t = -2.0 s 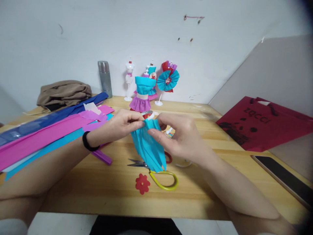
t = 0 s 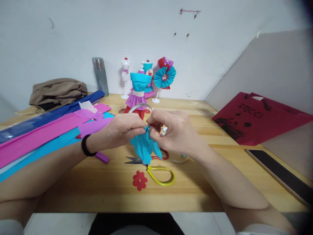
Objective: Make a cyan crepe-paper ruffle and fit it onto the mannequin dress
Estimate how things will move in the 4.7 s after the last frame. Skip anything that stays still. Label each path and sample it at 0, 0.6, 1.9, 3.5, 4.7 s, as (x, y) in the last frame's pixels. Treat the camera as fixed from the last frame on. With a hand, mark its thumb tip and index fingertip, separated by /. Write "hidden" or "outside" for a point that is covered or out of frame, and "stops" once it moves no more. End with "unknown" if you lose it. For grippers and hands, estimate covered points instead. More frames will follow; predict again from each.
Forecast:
cyan crepe-paper ruffle: (146, 146) (144, 142) (134, 139) (105, 132) (131, 141)
white tape strip: (140, 106) (138, 100) (145, 103) (136, 81) (147, 101)
scissors with yellow and red handles: (152, 167) (152, 167) (152, 167) (171, 140) (168, 139)
left hand: (147, 131)/(142, 134) (144, 123)/(139, 131) (124, 109)/(130, 118) (110, 91)/(112, 102) (123, 108)/(135, 109)
right hand: (156, 126)/(152, 131) (153, 120)/(151, 126) (175, 102)/(178, 103) (180, 149)/(160, 139) (163, 129)/(154, 139)

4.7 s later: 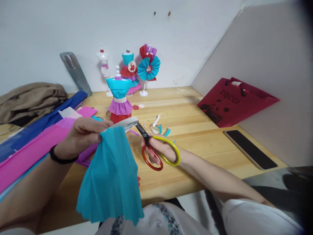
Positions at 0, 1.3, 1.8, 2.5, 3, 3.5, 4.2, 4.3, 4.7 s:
cyan crepe-paper ruffle: (112, 176) (127, 173) (105, 167) (121, 157) (123, 151) (130, 172) (132, 159) stops
white tape strip: (125, 122) (135, 125) (117, 108) (118, 119) (119, 118) (126, 130) (125, 126) stops
scissors with yellow and red handles: (155, 146) (157, 150) (142, 162) (135, 168) stops
left hand: (100, 138)/(113, 135) (116, 139)/(126, 137) (97, 132)/(103, 132) (115, 133)/(111, 141) (118, 133)/(116, 140) (124, 138)/(112, 151) (128, 138)/(113, 146) (128, 138)/(113, 147) (130, 140)/(120, 149)
right hand: (149, 140)/(142, 146) (150, 133)/(143, 145) (144, 163)/(140, 157) (140, 123)/(139, 131) (129, 137)/(137, 134) (130, 138)/(140, 137) (130, 137)/(138, 135) (130, 139)/(137, 134) (131, 141)/(133, 141)

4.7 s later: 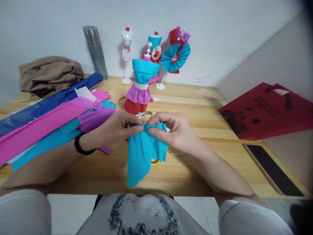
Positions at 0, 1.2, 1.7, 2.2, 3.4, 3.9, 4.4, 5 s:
cyan crepe-paper ruffle: (144, 149) (141, 146) (138, 146) (139, 140) (130, 144) (132, 113) (137, 125) (146, 166)
white tape strip: (144, 114) (143, 112) (142, 110) (139, 109) (116, 92) (103, 66) (112, 73) (145, 117)
left hand: (145, 129)/(133, 136) (143, 127)/(133, 137) (142, 124)/(130, 134) (138, 116)/(122, 127) (113, 106)/(100, 128) (108, 87)/(106, 103) (113, 99)/(105, 116) (143, 135)/(135, 144)
right hand: (147, 130)/(149, 131) (143, 127)/(153, 128) (146, 125)/(151, 128) (147, 134)/(154, 133) (148, 154)/(147, 146) (140, 139)/(151, 140) (143, 127)/(151, 128) (148, 144)/(165, 146)

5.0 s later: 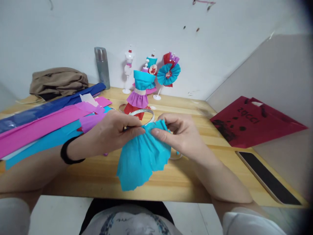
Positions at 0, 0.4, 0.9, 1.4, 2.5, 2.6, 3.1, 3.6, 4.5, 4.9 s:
cyan crepe-paper ruffle: (144, 154) (143, 156) (142, 156) (143, 157) (143, 151) (142, 151) (143, 150) (144, 146) stops
white tape strip: (144, 111) (144, 113) (144, 114) (146, 117) (142, 110) (142, 109) (142, 109) (141, 104) (144, 107) (142, 108)
right hand: (146, 132)/(161, 137) (148, 129)/(156, 134) (148, 129)/(152, 134) (146, 128)/(153, 130) (147, 128)/(153, 130) (146, 130)/(152, 131) (147, 129)/(150, 130) (143, 129)/(156, 126) (148, 124)/(156, 125) (148, 122)/(158, 124)

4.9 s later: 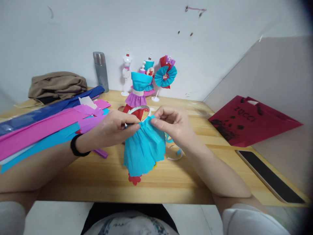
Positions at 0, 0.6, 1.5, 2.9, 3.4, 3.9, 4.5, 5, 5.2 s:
cyan crepe-paper ruffle: (144, 146) (142, 146) (144, 148) (149, 149) (141, 143) (140, 140) (140, 140) (137, 139) (136, 139)
white tape strip: (140, 108) (140, 106) (140, 111) (147, 115) (146, 113) (145, 113) (147, 113) (146, 111) (146, 110)
left hand: (138, 124)/(132, 134) (139, 125)/(128, 134) (140, 130)/(128, 137) unknown
right hand: (146, 121)/(156, 124) (144, 122)/(153, 126) (146, 128)/(149, 131) (163, 119)/(162, 121) (157, 122)/(160, 123) (153, 122)/(160, 124) (151, 120)/(161, 124) stops

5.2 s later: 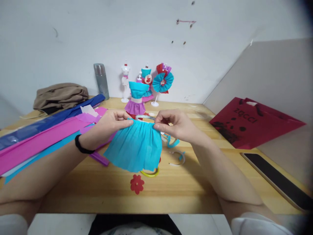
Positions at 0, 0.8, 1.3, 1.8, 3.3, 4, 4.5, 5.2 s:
cyan crepe-paper ruffle: (136, 146) (135, 144) (135, 143) (134, 144) (146, 154) (141, 146) (140, 142) (137, 138)
white tape strip: (144, 117) (145, 120) (145, 119) (144, 120) hidden hidden (150, 122) (147, 117)
left hand: (136, 122)/(132, 124) (134, 121)/(130, 124) (134, 122)/(130, 124) (134, 122)/(129, 126) (143, 130)/(138, 132) (138, 124)/(133, 126) (137, 123)/(133, 126) (135, 121)/(130, 124)
right hand: (149, 126)/(159, 129) (153, 122)/(161, 130) (157, 129)/(154, 130) (154, 128)/(154, 130) (142, 126)/(161, 126) (157, 115)/(161, 124) (163, 125)/(159, 127) (156, 122)/(159, 125)

